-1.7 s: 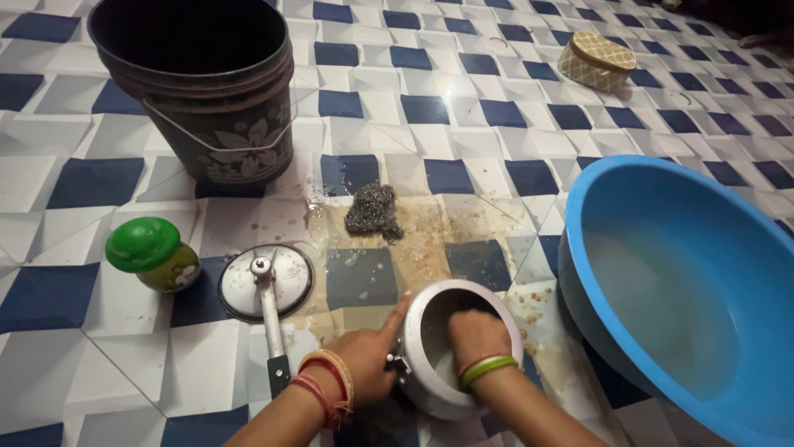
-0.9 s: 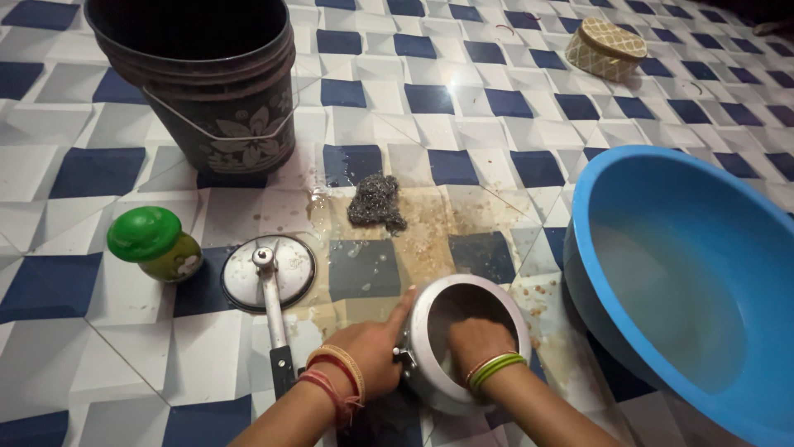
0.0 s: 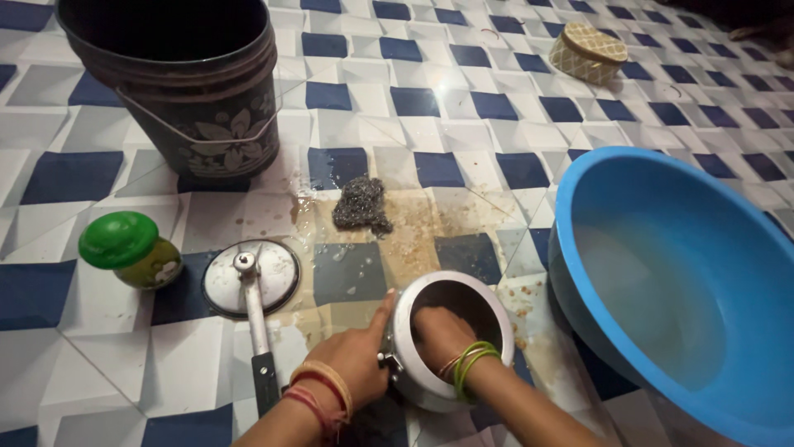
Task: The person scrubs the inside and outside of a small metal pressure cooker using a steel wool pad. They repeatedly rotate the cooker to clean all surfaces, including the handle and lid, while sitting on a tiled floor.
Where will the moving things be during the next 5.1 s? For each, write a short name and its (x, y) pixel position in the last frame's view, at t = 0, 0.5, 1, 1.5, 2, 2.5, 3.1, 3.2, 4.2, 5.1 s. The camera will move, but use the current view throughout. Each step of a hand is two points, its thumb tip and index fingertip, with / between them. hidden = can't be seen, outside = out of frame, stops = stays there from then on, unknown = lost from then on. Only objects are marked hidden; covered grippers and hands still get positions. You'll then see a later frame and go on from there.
beige scrubbing pad: hidden hidden hidden hidden (412, 328) (402, 308) (384, 274) (389, 286) (402, 276) hidden
left hand: (379, 371)/(388, 288) (380, 372)/(388, 293) (377, 373)/(385, 290) (380, 368)/(384, 291) (382, 372)/(388, 295) (386, 364)/(388, 339) (380, 362)/(377, 336) (378, 362)/(378, 333) (383, 370)/(377, 348) (382, 371)/(377, 357)
right hand: (414, 338)/(419, 334) (420, 329)/(422, 330) (456, 346)/(456, 340) (425, 344)/(415, 344) (435, 365)/(429, 349) (406, 336)/(402, 316) (394, 311)/(392, 299) (395, 282)/(398, 272) (406, 306)/(415, 292) (384, 297)/(400, 299)

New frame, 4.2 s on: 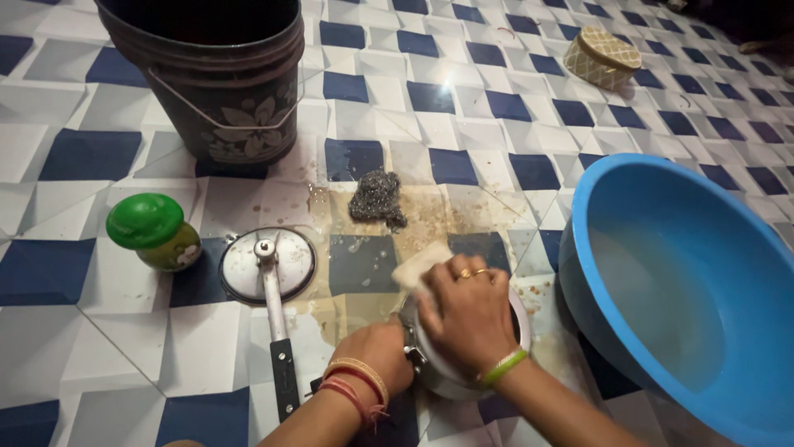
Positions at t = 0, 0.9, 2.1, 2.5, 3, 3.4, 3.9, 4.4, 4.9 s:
small metal pressure cooker: (464, 333) (470, 333) (469, 333) (466, 320) (462, 305) stops
beige scrubbing pad: (423, 269) hidden (415, 276) (414, 310) (425, 317) (441, 330) (426, 319) (434, 320) (435, 330)
left hand: (400, 360)/(394, 339) (399, 361)/(393, 347) (402, 355)/(395, 348) (408, 351)/(396, 340) (399, 355)/(390, 336) (405, 355)/(391, 273) (400, 344)/(389, 270) (415, 349)/(393, 268) (418, 356)/(395, 274)
right hand: (426, 299)/(435, 286) (400, 290)/(415, 293) (409, 287)/(417, 276) (432, 346)/(420, 325) (448, 346)/(444, 328) (430, 334)/(452, 320) (415, 318)/(436, 324) (426, 323)/(433, 310) (424, 320)/(446, 328)

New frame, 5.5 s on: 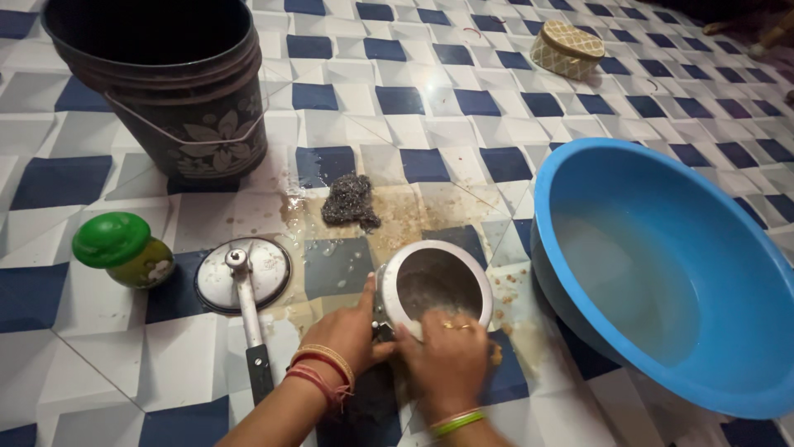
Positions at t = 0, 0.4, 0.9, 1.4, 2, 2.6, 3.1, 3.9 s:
small metal pressure cooker: (433, 299) (422, 288) (420, 299) (419, 294) (417, 283) (417, 287) (419, 290) (416, 294)
beige scrubbing pad: (419, 330) (434, 280) (452, 236) (400, 262) (367, 266) (445, 243) (450, 240) (379, 275)
left hand: (396, 349)/(366, 274) (412, 323)/(395, 335) (400, 303)/(385, 317) (372, 271)/(375, 316) (365, 264)/(368, 310) (368, 274)/(375, 313) (364, 274)/(377, 318) (360, 270)/(366, 310)
right hand: (398, 325)/(426, 327) (442, 299)/(455, 294) (455, 272)/(447, 246) (385, 292)/(375, 254) (373, 262)/(372, 248) (454, 205)/(441, 212) (446, 211)/(441, 221) (367, 283)/(372, 245)

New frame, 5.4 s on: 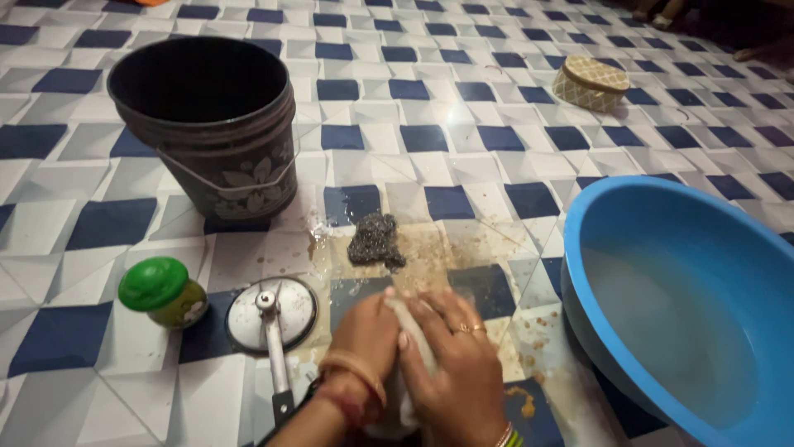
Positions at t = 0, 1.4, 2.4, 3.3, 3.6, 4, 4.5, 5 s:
small metal pressure cooker: (403, 366) (387, 342) (385, 343) (395, 345) (395, 348) (387, 363) stops
beige scrubbing pad: (409, 328) (422, 360) (396, 369) (435, 357) (411, 290) (374, 329) (370, 325) (370, 332)
left hand: (392, 290)/(396, 305) (362, 271)/(361, 312) (351, 276)/(348, 313) (355, 276)/(362, 320) (351, 281)/(362, 322) (331, 289)/(369, 316) (327, 286)/(357, 330) (326, 288)/(356, 313)
right hand: (419, 326)/(421, 293) (432, 322)/(441, 292) (412, 348)/(428, 308) (451, 336)/(451, 309) (423, 284)/(420, 276) (379, 335)/(374, 309) (361, 316)/(361, 297) (366, 326)/(365, 307)

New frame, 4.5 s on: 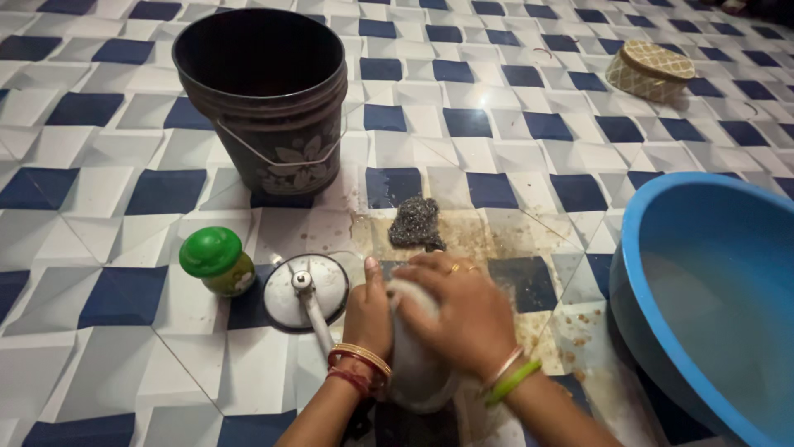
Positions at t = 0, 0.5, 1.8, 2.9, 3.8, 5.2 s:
small metal pressure cooker: (424, 340) (423, 340) (421, 320) (418, 317) (435, 345) (487, 373)
beige scrubbing pad: (414, 298) (413, 305) (471, 304) (469, 335) (452, 279) (501, 317)
left hand: (371, 258)/(395, 304) (370, 260)/(394, 287) (386, 253)/(388, 296) (373, 257)/(382, 295) (394, 285)/(398, 316) (493, 311)/(482, 316)
right hand: (406, 289)/(406, 270) (410, 298)/(407, 281) (485, 276)/(482, 259) (483, 316)/(491, 291) (464, 267)/(446, 265) (516, 314)/(513, 288)

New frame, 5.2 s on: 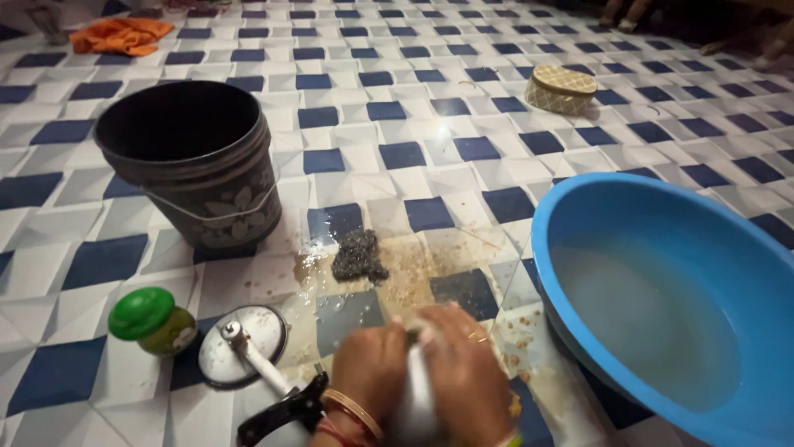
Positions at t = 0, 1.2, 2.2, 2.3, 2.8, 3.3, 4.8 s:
small metal pressure cooker: (412, 391) (419, 412) (429, 387) (428, 390) (429, 386) (429, 393) (429, 379)
beige scrubbing pad: (422, 333) (419, 343) (374, 361) (378, 363) (399, 315) (394, 331) (422, 305)
left hand: (411, 329)/(405, 335) (386, 380)/(383, 332) (353, 414)/(354, 391) (351, 415)/(353, 392) (360, 411)/(347, 390) (364, 406)/(345, 375) (373, 413)/(351, 382)
right hand: (433, 328)/(432, 303) (424, 362)/(408, 330) (398, 386)/(371, 376) (401, 362)/(376, 350) (401, 336)/(393, 329) (395, 339)/(402, 335) (426, 306)/(434, 308)

